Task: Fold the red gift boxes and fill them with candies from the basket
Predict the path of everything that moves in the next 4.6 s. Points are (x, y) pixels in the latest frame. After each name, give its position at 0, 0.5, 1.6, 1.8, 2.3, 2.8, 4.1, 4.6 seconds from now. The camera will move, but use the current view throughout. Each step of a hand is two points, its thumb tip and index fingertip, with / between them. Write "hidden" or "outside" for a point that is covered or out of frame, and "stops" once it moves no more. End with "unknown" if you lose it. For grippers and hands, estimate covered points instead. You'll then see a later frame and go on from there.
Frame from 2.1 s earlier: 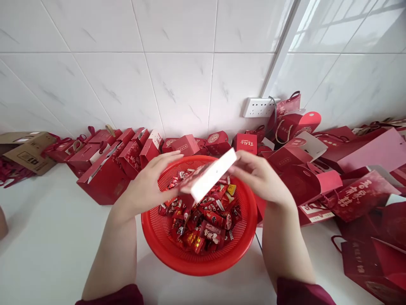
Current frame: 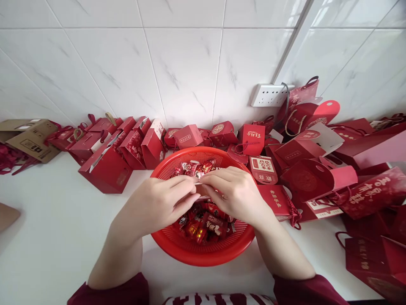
red and white gift box with cartoon couple: (199, 185) (201, 177) (199, 168) (185, 158) (190, 161) (190, 160) (194, 170) (194, 168)
left hand: (193, 194)/(192, 195) (194, 181)/(192, 185) (179, 174)/(192, 157) (177, 167)/(184, 153) (175, 169)/(187, 155) (174, 169)/(186, 156) (192, 181)/(191, 165) (191, 181)/(194, 164)
right hand: (206, 184)/(201, 183) (208, 175)/(203, 177) (209, 177)/(199, 158) (202, 176)/(183, 167) (178, 205)/(173, 212) (179, 219)/(178, 211) (172, 223)/(162, 205) (176, 225)/(165, 209)

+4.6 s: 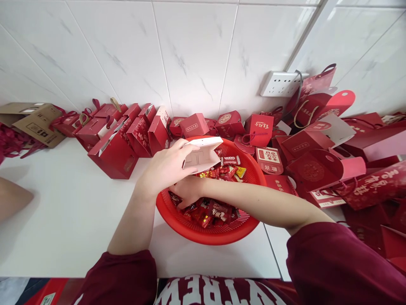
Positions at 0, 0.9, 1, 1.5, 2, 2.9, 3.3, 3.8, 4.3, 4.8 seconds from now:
red and white gift box with cartoon couple: (202, 153) (189, 142) (189, 146) (202, 173) (192, 135) (198, 146) (197, 147) (199, 146) (199, 145) (204, 151)
dark red and white wrapped candy: hidden (184, 202) (184, 186) (204, 160) hidden hidden hidden hidden hidden hidden
left hand: (199, 166)/(202, 150) (182, 149)/(183, 138) (184, 155)/(184, 142) (210, 184)/(210, 162) (184, 142)/(183, 128) (197, 152)/(195, 139) (195, 150)/(195, 139) (195, 152)/(194, 141) (196, 152)/(196, 140) (202, 164)/(205, 148)
right hand: (182, 208)/(171, 194) (191, 198)/(184, 206) (201, 180)/(184, 183) (223, 172)/(214, 166) (238, 162)/(227, 158) (192, 194)/(178, 183) (190, 200)/(196, 199) (190, 196)/(172, 181) (175, 202)/(179, 194) (179, 202)/(178, 199)

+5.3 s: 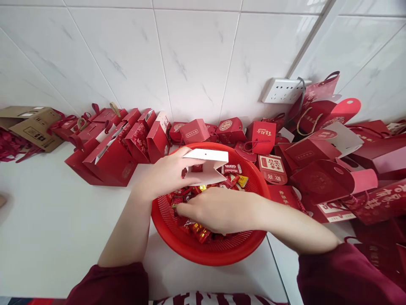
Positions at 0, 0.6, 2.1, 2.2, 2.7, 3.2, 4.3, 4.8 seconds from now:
red and white gift box with cartoon couple: (205, 167) (212, 171) (215, 161) (215, 161) (210, 161) (211, 161) (192, 162) (203, 161)
red candy packet with white patterned label: hidden (245, 174) (250, 147) (247, 146) (220, 157) hidden hidden hidden
left hand: (205, 178)/(208, 166) (217, 186)/(219, 167) (220, 176)/(224, 157) (221, 177)/(224, 155) (218, 177)/(217, 159) (216, 178)/(216, 157) (172, 171)/(187, 159) (185, 165)/(196, 157)
right hand: (201, 212)/(192, 222) (247, 181)/(238, 161) (252, 157)/(250, 152) (245, 161)/(244, 151) (228, 168)/(217, 159) (225, 170)/(216, 159) (235, 183)/(225, 178) (205, 206)/(204, 212)

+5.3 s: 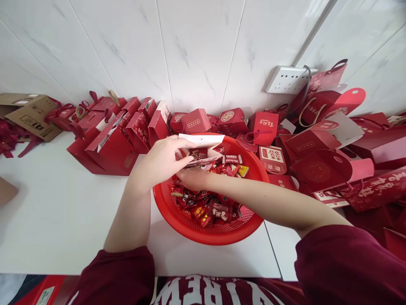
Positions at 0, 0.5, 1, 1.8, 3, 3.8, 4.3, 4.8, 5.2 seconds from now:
red and white gift box with cartoon couple: (202, 150) (203, 150) (202, 142) (222, 158) (208, 152) (218, 161) (224, 155) (220, 144) (221, 155)
orange-red wrapped candy: hidden hidden (222, 175) (228, 199) hidden (254, 147) (300, 146) hidden hidden
left hand: (190, 156)/(200, 145) (194, 159)/(204, 147) (195, 151)/(198, 140) (211, 169)/(222, 157) (202, 164)/(206, 144) (218, 174)/(228, 160) (219, 166)/(229, 148) (212, 150)/(215, 144) (206, 145)/(202, 115)
right hand: (181, 183)/(179, 180) (184, 192)/(182, 191) (221, 187)/(219, 195) (237, 193)/(220, 197) unknown

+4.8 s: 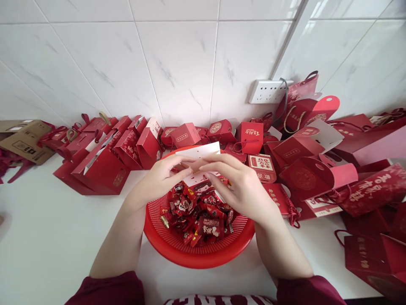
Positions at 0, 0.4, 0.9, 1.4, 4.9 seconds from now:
red and white gift box with cartoon couple: (200, 163) (203, 173) (200, 194) (191, 202) (124, 171)
left hand: (194, 169)/(199, 161) (188, 164)/(182, 136) (193, 173)/(193, 172) (190, 175)/(185, 175) (130, 161)/(125, 156)
right hand: (210, 175)/(198, 172) (216, 168)/(219, 138) (215, 168)/(208, 155) (211, 182)/(204, 175) (265, 155)/(261, 156)

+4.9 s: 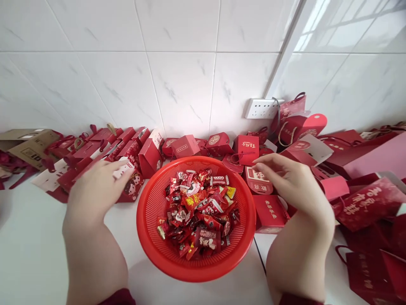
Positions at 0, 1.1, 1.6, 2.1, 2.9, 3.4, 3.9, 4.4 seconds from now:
left hand: (134, 170)/(129, 165) (183, 196)/(183, 194) stops

